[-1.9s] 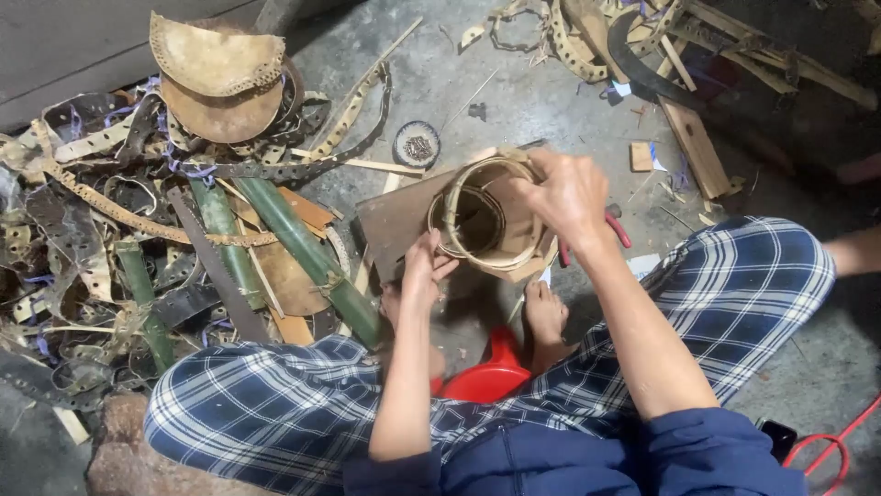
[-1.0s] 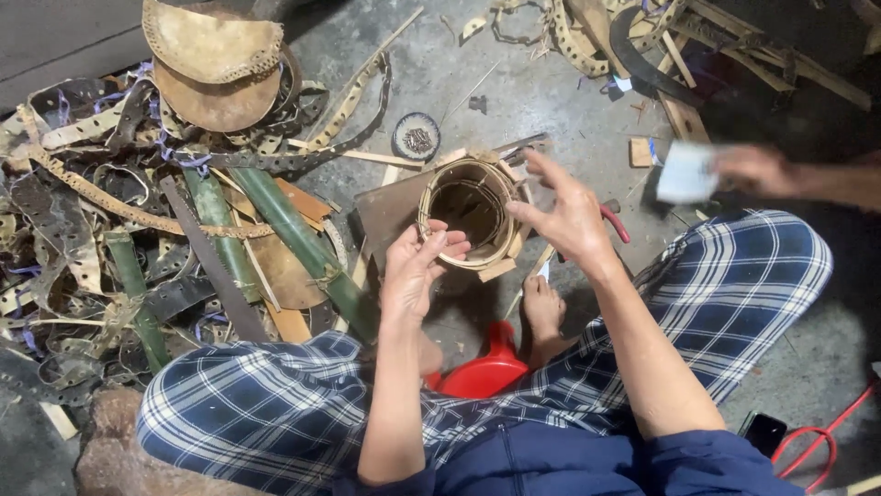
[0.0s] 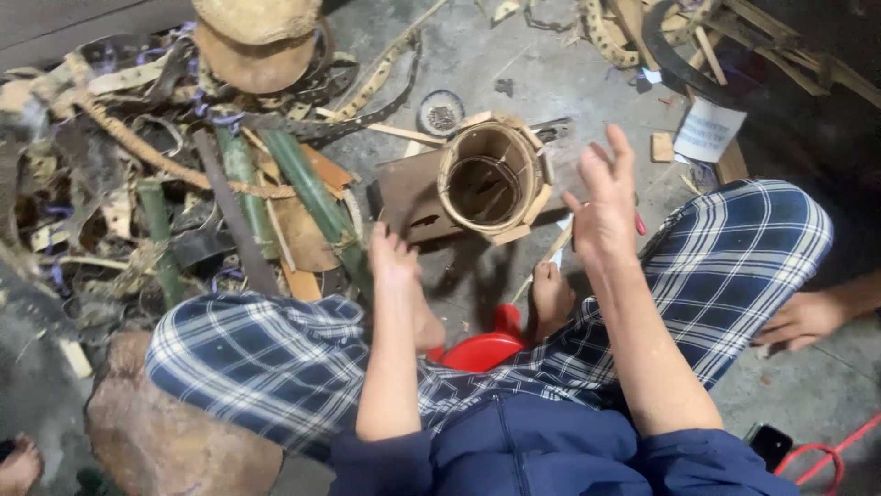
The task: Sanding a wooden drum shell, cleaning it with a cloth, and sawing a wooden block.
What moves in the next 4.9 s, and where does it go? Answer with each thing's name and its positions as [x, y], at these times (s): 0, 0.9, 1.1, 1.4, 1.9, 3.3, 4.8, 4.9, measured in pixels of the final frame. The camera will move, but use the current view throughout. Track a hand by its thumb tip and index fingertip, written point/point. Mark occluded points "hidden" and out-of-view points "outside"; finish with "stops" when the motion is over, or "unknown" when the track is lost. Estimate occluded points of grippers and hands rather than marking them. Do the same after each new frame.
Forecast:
left hand: [379, 218]/[382, 231] [406, 225]/[397, 223] [409, 226]/[397, 227] [407, 228]/[399, 226] [416, 220]/[406, 217] [484, 208]/[462, 180] [438, 182]/[453, 172] [436, 179]/[438, 171]
right hand: [583, 143]/[617, 123] [606, 143]/[621, 115] [610, 147]/[622, 120] [613, 148]/[625, 122] [570, 149]/[587, 118] [519, 193]/[542, 132] [523, 198]/[548, 134] [515, 196]/[546, 137]

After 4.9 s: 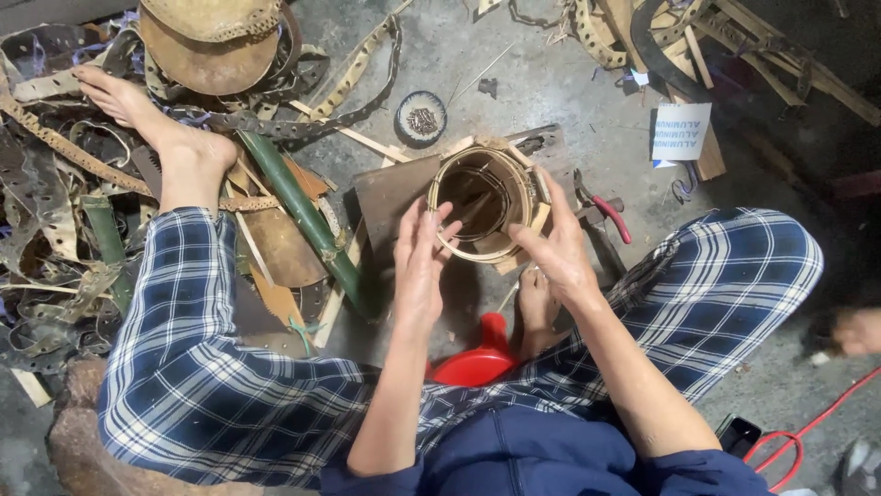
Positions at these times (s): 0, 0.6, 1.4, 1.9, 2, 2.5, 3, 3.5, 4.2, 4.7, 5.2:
wooden stave drum shell with bamboo hoops: [487, 201] [490, 199] [505, 190] [498, 204] stops
loose wooden stave: [709, 149] [709, 149] [709, 149] [709, 149] [709, 149] [709, 149] [709, 149] [685, 137] [777, 168] [684, 309] [540, 275]
left hand: [424, 212]/[423, 196] [398, 220]/[399, 212] [393, 227]/[367, 218] [397, 225]/[372, 215] [397, 223]/[372, 215] [402, 203]/[398, 180] [363, 217]/[365, 202] [380, 217]/[374, 206] [401, 216]/[400, 208] [386, 228]/[388, 212] [399, 233]/[387, 219]
right hand: [508, 230]/[540, 163] [570, 193]/[620, 146] [556, 202]/[553, 138] [531, 193]/[518, 144] [533, 193]/[537, 133] [699, 414]/[645, 355] [734, 177]/[751, 164] [667, 177]/[685, 177] [823, 207]/[816, 215] [769, 309]/[779, 286] [560, 275]/[564, 278]

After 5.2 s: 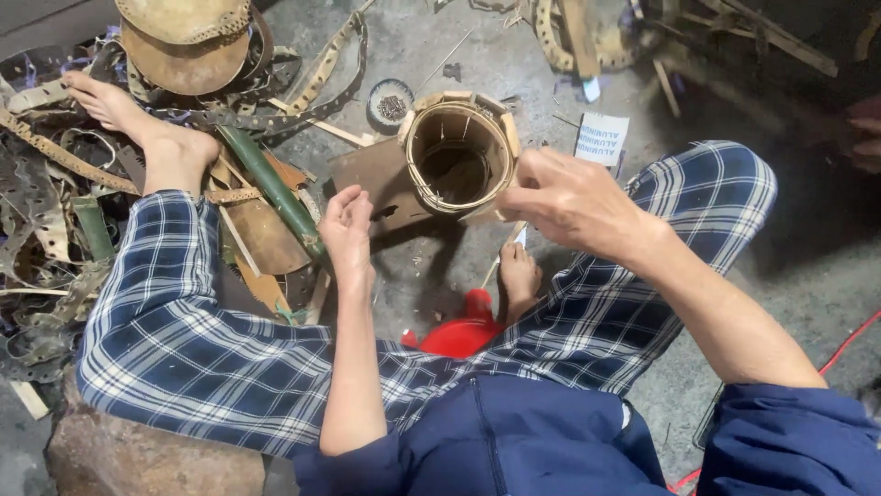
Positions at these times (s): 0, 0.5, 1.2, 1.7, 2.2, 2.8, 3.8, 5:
wooden stave drum shell with bamboo hoops: [458, 154] [458, 154] [460, 159] [462, 163] [460, 162] [459, 149] [450, 132] [448, 134]
loose wooden stave: [493, 209] [480, 213] [484, 212] [500, 210] [500, 210] [501, 198] [484, 183] [479, 179]
left hand: [366, 196]/[355, 186] [466, 232]/[450, 199] [468, 216]/[466, 214] [465, 218]/[466, 219] [460, 221]/[467, 218] [470, 211]/[469, 206] [457, 198]/[453, 190] [454, 200]/[454, 191]
right hand: [512, 208]/[517, 211] [503, 205]/[501, 206] [502, 212]/[502, 201] [576, 141]/[580, 107] [515, 215]/[507, 171] [512, 201]/[492, 192] [502, 183]/[471, 164] [505, 179]/[473, 127]

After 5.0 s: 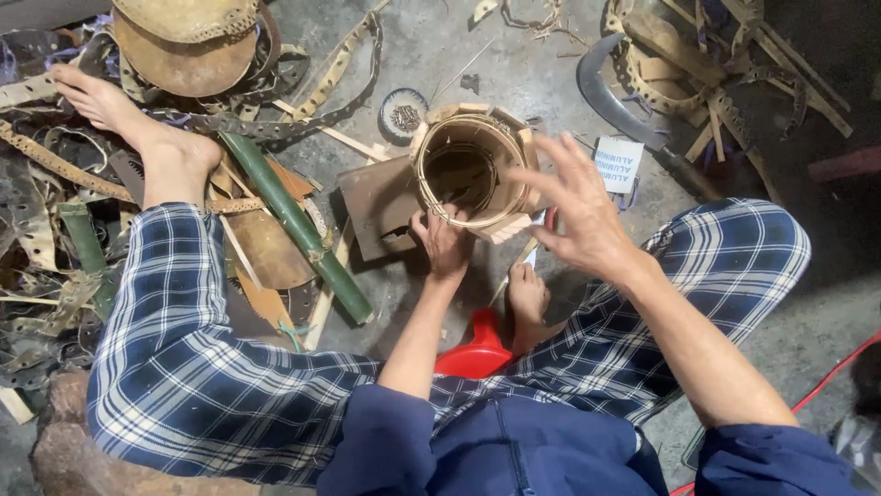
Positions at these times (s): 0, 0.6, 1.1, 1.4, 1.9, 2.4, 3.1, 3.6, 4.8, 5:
wooden stave drum shell with bamboo hoops: [471, 168] [474, 170] [475, 169] [473, 169] [474, 170] [474, 170] [475, 166] [475, 166] [495, 161] [494, 161]
loose wooden stave: [507, 227] [507, 227] [507, 227] [507, 227] [508, 231] [510, 234] [506, 226] [508, 221] [553, 204] [551, 202]
left hand: [466, 224]/[467, 216] [466, 227]/[467, 221] [471, 227]/[466, 217] [468, 224]/[466, 217] [466, 226]/[466, 219] [465, 227]/[466, 218] [396, 218]/[393, 202] [433, 211]/[416, 193] [461, 153]/[436, 113] [460, 147]/[439, 115]
right hand: [531, 225]/[506, 176] [551, 225]/[578, 177] [539, 233]/[569, 185] [520, 240]/[534, 188] [511, 239]/[513, 199] [516, 244]/[505, 203] [514, 235]/[507, 207] [509, 227]/[502, 204] [516, 236]/[569, 147] [516, 223]/[561, 156]

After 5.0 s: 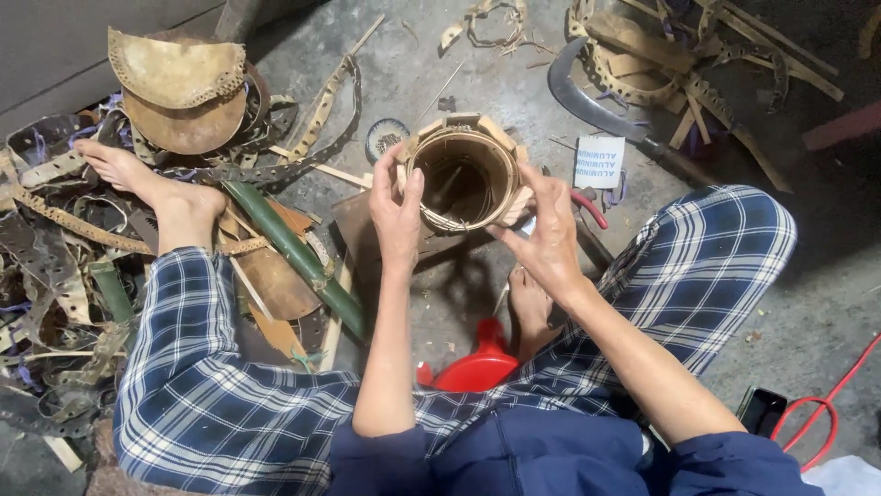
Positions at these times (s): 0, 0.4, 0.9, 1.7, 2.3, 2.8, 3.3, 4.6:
wooden stave drum shell with bamboo hoops: [463, 175] [461, 178] [441, 193] stops
left hand: [423, 167]/[402, 141] [437, 174]/[404, 142] [413, 206]/[374, 176] [311, 220]/[332, 204] [340, 211]/[357, 199] [303, 230]/[301, 215] [29, 192]/[84, 185] [17, 169]/[73, 186]
right hand: [491, 230]/[520, 162] [487, 224]/[516, 158] [481, 235]/[497, 178] [472, 244]/[511, 157] [463, 234]/[509, 156] [467, 234]/[522, 155] [475, 228]/[527, 158] [469, 231]/[501, 165]

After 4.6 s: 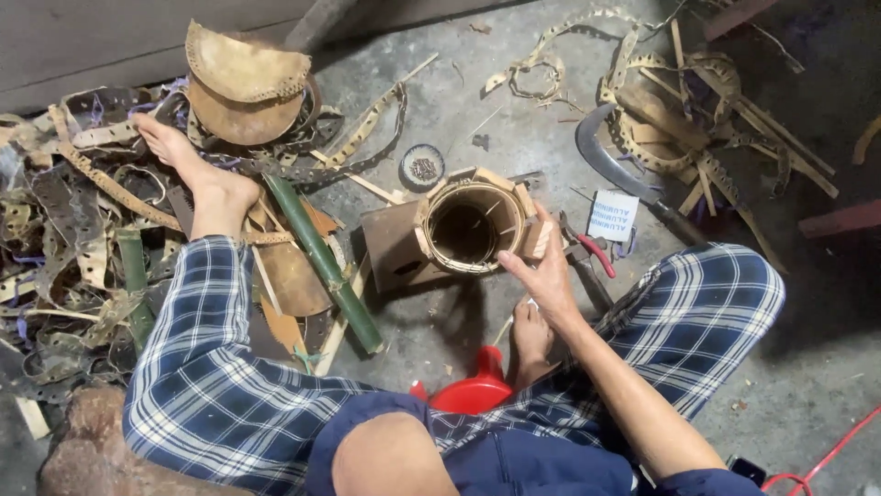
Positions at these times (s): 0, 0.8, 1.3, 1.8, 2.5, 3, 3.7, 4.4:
wooden stave drum shell with bamboo hoops: [471, 223] [471, 228] [471, 229] [474, 230] [477, 230] [477, 230] [485, 224] [507, 199]
loose wooden stave: [537, 240] [534, 241] [535, 241] [535, 242] [535, 231] [535, 221] [548, 224] [586, 252]
left hand: [122, 132]/[144, 157] [208, 243]/[165, 144] [237, 234]/[160, 153] [312, 216]/[330, 224] [459, 245]/[414, 225] [476, 261]/[418, 237] [482, 260]/[424, 224] [488, 276]/[432, 236]
right hand: [501, 256]/[535, 204] [493, 252]/[530, 203] [491, 257]/[530, 206] [499, 257]/[534, 205] [492, 236]/[517, 184] [493, 233]/[510, 198] [512, 229]/[532, 190] [577, 296]/[594, 260]

